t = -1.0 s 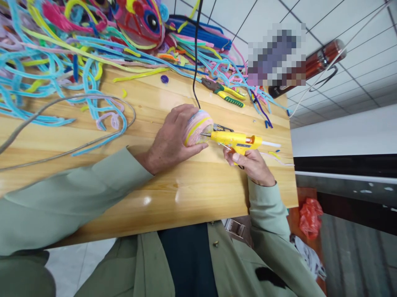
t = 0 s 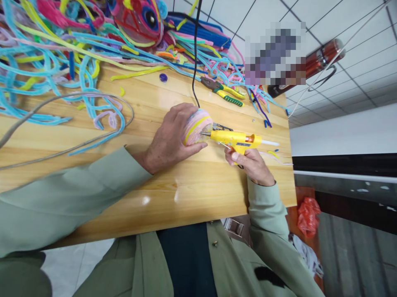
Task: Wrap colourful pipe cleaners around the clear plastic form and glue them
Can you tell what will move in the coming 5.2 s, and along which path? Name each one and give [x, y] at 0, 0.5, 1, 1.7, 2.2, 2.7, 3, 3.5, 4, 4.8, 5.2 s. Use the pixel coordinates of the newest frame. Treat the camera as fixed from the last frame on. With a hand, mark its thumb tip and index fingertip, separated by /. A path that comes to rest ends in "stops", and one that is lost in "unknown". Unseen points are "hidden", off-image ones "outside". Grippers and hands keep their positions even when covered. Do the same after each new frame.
clear plastic form wrapped in pastel pipe cleaners: [197, 128] [198, 128] [198, 128] [198, 128] [197, 129] [199, 129] [198, 130] [200, 131] [206, 120] [207, 136] [199, 132]
yellow hot glue gun: [236, 140] [237, 140] [238, 140] [253, 132] [285, 129] hidden hidden hidden hidden hidden [287, 134]
pale yellow pipe cleaner: [87, 54] [87, 54] [87, 54] [87, 54] [87, 54] [87, 54] [87, 54] [87, 54] [87, 53] hidden [287, 104]
left hand: [207, 148]/[201, 110] [207, 147]/[201, 111] [206, 147]/[201, 110] [204, 145]/[200, 110] [204, 147]/[200, 109] [204, 145]/[199, 112] [204, 144]/[199, 112] [211, 153]/[202, 110] [236, 181]/[201, 63] [218, 158]/[214, 114] [203, 147]/[203, 116]
right hand: [230, 154]/[229, 158] [231, 154]/[229, 157] [231, 153]/[229, 157] [248, 145]/[239, 146] [284, 125]/[288, 126] unknown

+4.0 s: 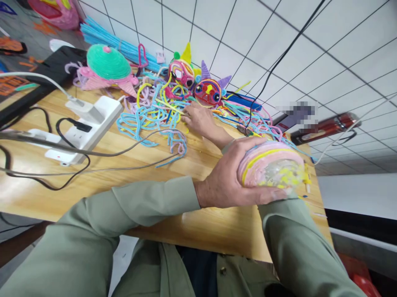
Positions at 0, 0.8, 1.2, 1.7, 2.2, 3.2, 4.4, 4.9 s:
clear plastic form wrapped in pastel pipe cleaners: [270, 167] [249, 171] [237, 166] [238, 167] [239, 169] [243, 170] stops
pale yellow pipe cleaner: [177, 110] [301, 80] [313, 161] [282, 174] [278, 177] [274, 176] [272, 179] [271, 179]
left hand: [290, 204]/[269, 142] [256, 190]/[257, 158] [238, 178]/[242, 155] [239, 178]/[245, 157] [240, 181]/[247, 159] [247, 180]/[250, 163] [245, 175]/[249, 165] [243, 172]/[249, 165]
right hand: [185, 116]/[182, 115] [296, 77]/[302, 69] [303, 155]/[301, 155] [281, 170]/[274, 169] [275, 173]/[270, 173] [273, 170]/[268, 173] [249, 174]/[249, 174] [246, 171]/[249, 173]

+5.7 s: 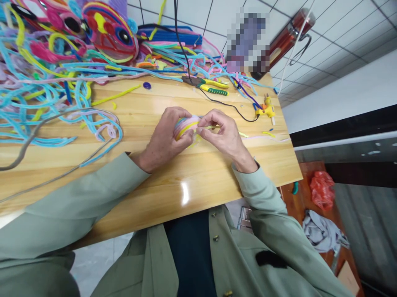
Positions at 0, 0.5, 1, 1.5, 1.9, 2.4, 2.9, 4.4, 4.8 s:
right hand: [192, 128]/[201, 130] [195, 128]/[201, 131] [198, 129]/[201, 130] [200, 130]/[203, 132] [199, 130]/[202, 131] [199, 130]/[202, 131] [198, 130]/[202, 131] [201, 128]/[201, 131] [205, 130]/[204, 130]

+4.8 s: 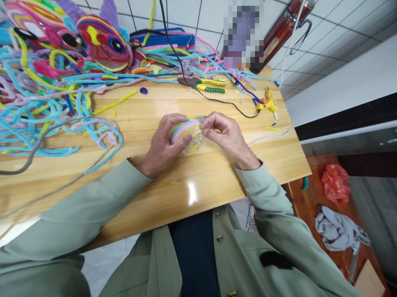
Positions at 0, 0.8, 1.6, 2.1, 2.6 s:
left hand: [191, 136]/[188, 122] [192, 130]/[184, 123] [188, 126]/[177, 118] [186, 127]/[180, 118] [184, 129]/[183, 117]
right hand: [202, 131]/[201, 131] [199, 131]/[198, 132] [200, 128]/[194, 123] [191, 142]/[185, 127] [191, 140]/[186, 129]

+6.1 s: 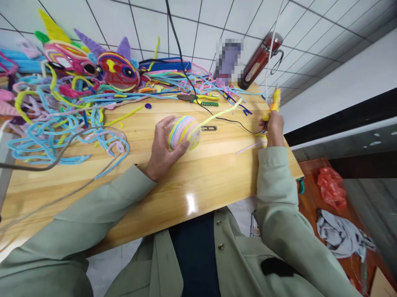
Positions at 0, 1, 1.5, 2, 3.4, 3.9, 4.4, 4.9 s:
yellow hot glue gun: [274, 105] [216, 125] [214, 126] [217, 132] stops
pale yellow pipe cleaner: [216, 116] [194, 101] [198, 106] [203, 111] stops
left hand: [188, 142]/[172, 118] [174, 126]/[171, 118] unknown
right hand: [268, 103]/[261, 113] [210, 137]/[216, 145] [208, 139]/[214, 145] [210, 143]/[206, 141] [212, 142]/[212, 145] [211, 143]/[211, 145] [211, 142]/[213, 146] [211, 142]/[215, 147]

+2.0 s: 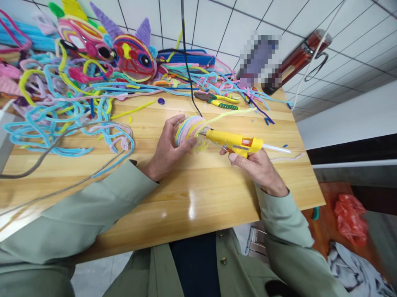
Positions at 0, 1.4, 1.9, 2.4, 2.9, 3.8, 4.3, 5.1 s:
clear plastic form wrapped in pastel pipe cleaners: [191, 133] [191, 133] [191, 134] [191, 134] [191, 134] [192, 136] [196, 140] [195, 141]
yellow hot glue gun: [236, 143] [237, 143] [236, 143] [237, 143] [236, 143] [278, 135] [273, 141] [273, 141]
pale yellow pipe cleaner: [223, 116] [223, 117] [223, 116] [221, 117] [220, 117] [229, 119] [219, 136] [214, 137]
left hand: [195, 140]/[184, 118] [196, 141]/[186, 119] [196, 142]/[185, 119] [196, 141]/[185, 119] [196, 141]/[185, 119] [198, 144]/[184, 119] [200, 150]/[190, 122] [200, 151]/[191, 124]
right hand: [226, 155]/[221, 152] [229, 155]/[227, 156] [228, 156]/[226, 156] [229, 155]/[228, 158] [229, 154]/[230, 159] [287, 130]/[283, 132] [211, 145]/[215, 139] [207, 139]/[212, 136]

